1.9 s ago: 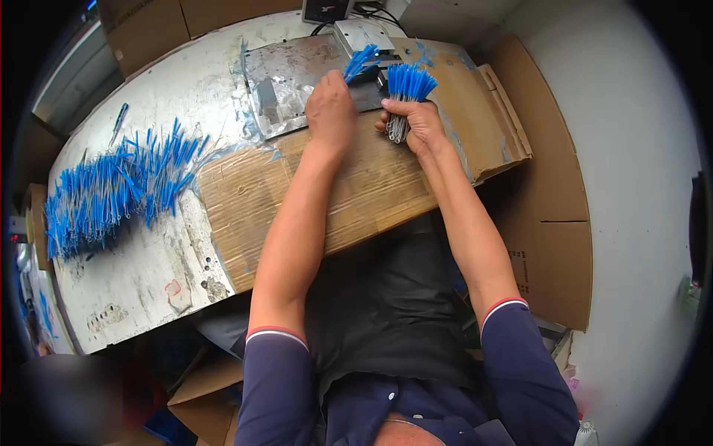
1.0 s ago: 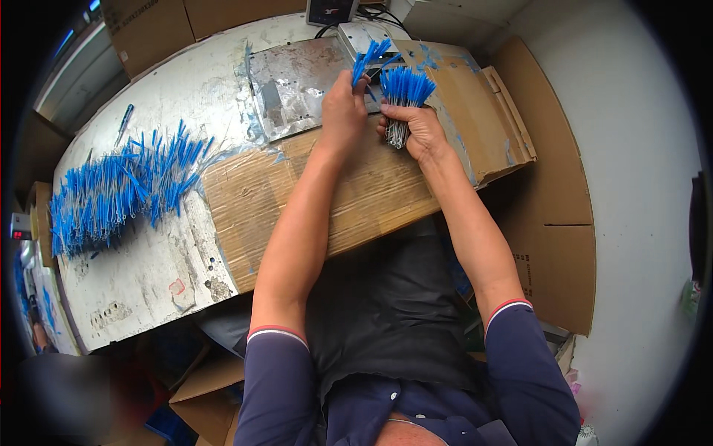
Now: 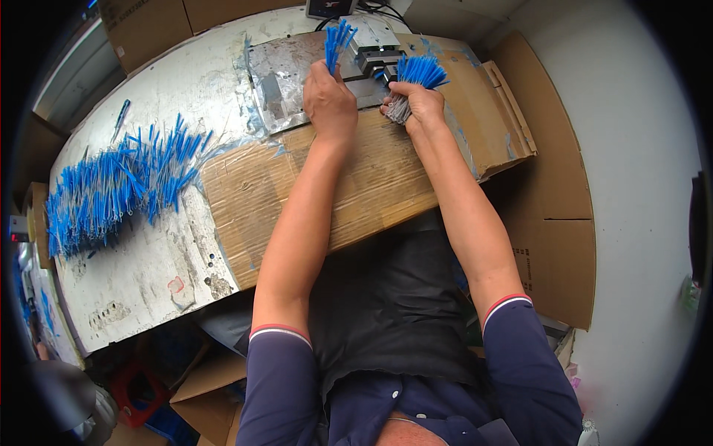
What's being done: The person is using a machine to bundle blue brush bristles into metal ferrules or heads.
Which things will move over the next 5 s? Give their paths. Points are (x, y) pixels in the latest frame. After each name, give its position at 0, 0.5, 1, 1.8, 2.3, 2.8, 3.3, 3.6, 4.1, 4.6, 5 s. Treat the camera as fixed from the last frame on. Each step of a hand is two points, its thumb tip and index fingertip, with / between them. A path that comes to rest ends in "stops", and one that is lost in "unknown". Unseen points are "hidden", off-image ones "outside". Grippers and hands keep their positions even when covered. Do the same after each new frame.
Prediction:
small bunch of blue wire brushes: (333, 54) (360, 60) (368, 67) (325, 50) (342, 55) (371, 69) (365, 72) (370, 79) (371, 82) (375, 84) (373, 88)
thick bundle of blue wire brushes: (412, 86) (412, 93) (417, 93) (413, 91) (409, 92) (421, 96) (429, 98) stops
left hand: (334, 65)/(329, 66) (354, 78)/(347, 73) (351, 89)/(354, 79) (325, 67)/(320, 60) (333, 76)/(332, 67) (351, 87)/(355, 78) (355, 90)/(355, 87) (359, 94)/(359, 92) (358, 97)/(358, 96) (366, 98)/(366, 99) (367, 101)/(364, 105)
right hand: (393, 87)/(397, 90) (391, 96)/(395, 94) (393, 97)/(402, 94) (388, 96)/(398, 96) (388, 88)/(393, 91) (405, 89)/(408, 91) (412, 87)/(412, 85) (411, 83)/(410, 83) (411, 85)/(411, 85) stops

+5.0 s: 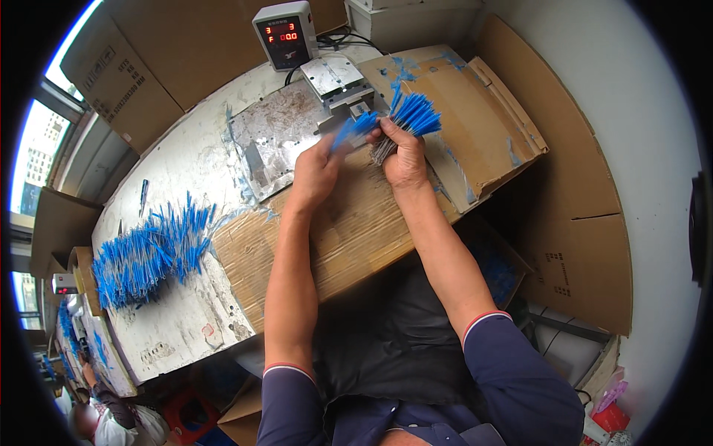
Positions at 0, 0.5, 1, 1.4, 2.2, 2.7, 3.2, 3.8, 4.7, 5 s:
small bunch of blue wire brushes: (348, 132) (312, 119) (303, 128) (284, 133) (282, 134) (292, 130) (322, 127) (333, 126) (322, 119) (320, 120)
thick bundle of blue wire brushes: (405, 127) (401, 126) (375, 134) (389, 133) (382, 121) (382, 119) (385, 118) (388, 125) (362, 140) (362, 141)
left hand: (344, 147)/(344, 150) (331, 133)/(332, 127) (321, 131)/(322, 126) (307, 125)/(311, 127) (297, 125)/(299, 125) (302, 125)/(301, 128) (323, 131)/(314, 128) (323, 141)/(322, 131) (332, 122)/(327, 118) (331, 123)/(325, 119)
right hand: (386, 119)/(385, 119) (384, 123)/(385, 120) (354, 140)/(359, 134) (368, 135)/(370, 131) (361, 133)/(367, 131) (362, 131)/(368, 130) (364, 125)/(367, 126) (371, 128)/(373, 128) (344, 150)/(347, 139) (344, 152)/(348, 143)

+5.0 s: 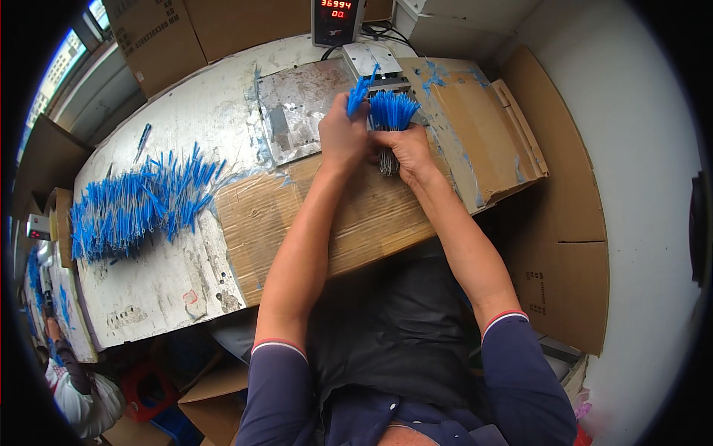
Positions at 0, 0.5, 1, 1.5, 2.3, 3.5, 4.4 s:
small bunch of blue wire brushes: (355, 99) (309, 97) (344, 100) (350, 99) (329, 96) (367, 104) (338, 94)
thick bundle of blue wire brushes: (391, 128) (420, 132) (398, 129) (402, 126) (411, 111) (419, 121) (412, 108)
left hand: (366, 104)/(360, 100) (319, 95)/(314, 99) (352, 100)/(344, 100) (358, 107)/(348, 99) (335, 100)/(335, 99) (352, 119)/(353, 109) (332, 109)/(330, 97)
right hand: (372, 135)/(377, 127) (398, 126)/(400, 128) (374, 133)/(379, 125) (379, 134)/(384, 123) (392, 118)/(398, 118) (398, 124)/(404, 122) (391, 111)/(396, 112)

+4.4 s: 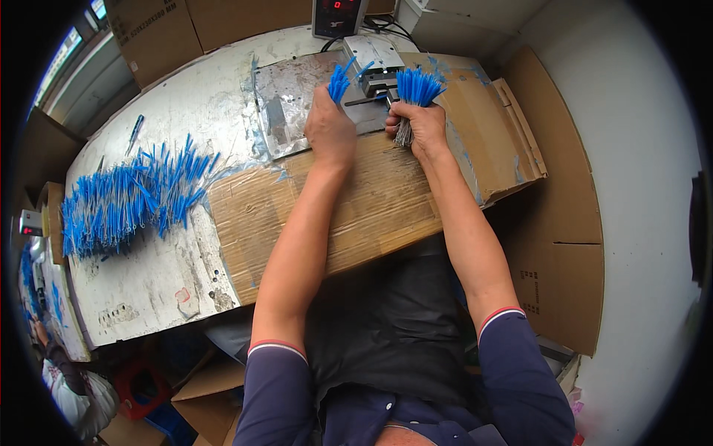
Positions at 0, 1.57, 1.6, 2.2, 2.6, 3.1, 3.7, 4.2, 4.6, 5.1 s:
small bunch of blue wire brushes: (338, 87) (349, 84) (349, 85) (362, 90) (363, 91) (357, 89) (347, 84) (347, 84) (360, 88) (363, 90)
left hand: (330, 102)/(328, 90) (343, 103)/(338, 93) (343, 103)/(337, 92) (348, 106)/(347, 98) (348, 107)/(349, 101) (343, 109)/(343, 101) (336, 103)/(337, 95) (337, 99)/(334, 89) (345, 104)/(344, 96) (347, 109)/(348, 101)
right hand: (392, 106)/(396, 108) (394, 119)/(398, 119) (394, 118)/(398, 119) (398, 107)/(400, 108) (397, 117)/(399, 119) (392, 120)/(394, 123) (390, 114)/(392, 115) (390, 112)/(394, 113) (395, 109)/(397, 111) (396, 114)/(397, 115)

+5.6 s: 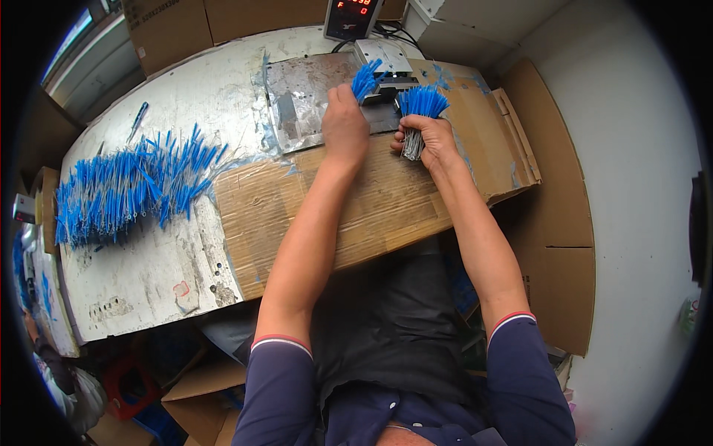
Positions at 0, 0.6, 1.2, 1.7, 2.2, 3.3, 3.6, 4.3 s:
small bunch of blue wire brushes: (363, 84) (379, 93) (362, 83) (365, 86) (377, 95) (362, 85) (367, 87) (378, 97)
left hand: (351, 103)/(351, 91) (360, 110)/(364, 99) (349, 100)/(349, 91) (352, 100)/(352, 92) (360, 110)/(362, 104) (349, 99)/(347, 93) (355, 102)/(353, 95) (361, 111)/(362, 105)

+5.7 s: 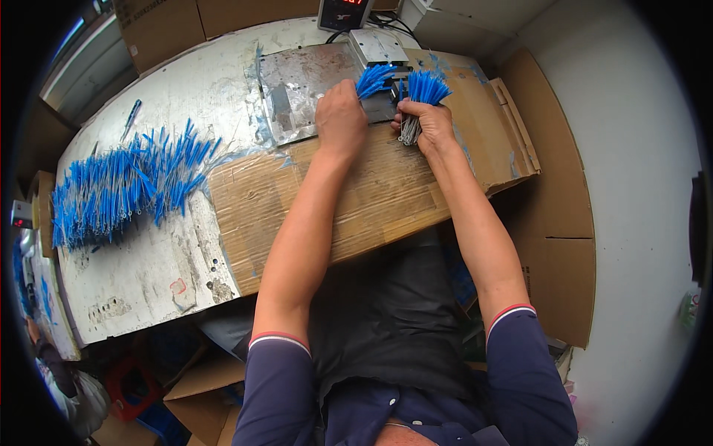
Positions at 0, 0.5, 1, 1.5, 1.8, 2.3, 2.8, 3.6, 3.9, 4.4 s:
small bunch of blue wire brushes: (370, 83) (373, 87) (355, 75) (368, 82) (369, 82) (375, 88) (355, 73) (369, 73) (371, 73) (358, 69)
thick bundle of blue wire brushes: (419, 104) (418, 102) (415, 97) (420, 103) (419, 106) (418, 107) (412, 106) (402, 116) (403, 117) (415, 105)
left hand: (353, 98)/(354, 90) (353, 100)/(356, 94) (342, 90)/(339, 85) (351, 96)/(351, 88) (350, 97)/(352, 87) (354, 101)/(357, 91) (345, 93)/(343, 84) (370, 88)/(366, 84) (371, 90)/(364, 83) (359, 84)/(351, 82)
right hand: (400, 103)/(404, 103) (396, 105)/(403, 105) (393, 100)/(400, 101) (403, 99)/(404, 100) (398, 106)/(402, 104) (401, 105)/(401, 106) (395, 106)/(395, 109) (384, 119)/(386, 116) (386, 121)/(387, 116) (399, 109)/(401, 112)

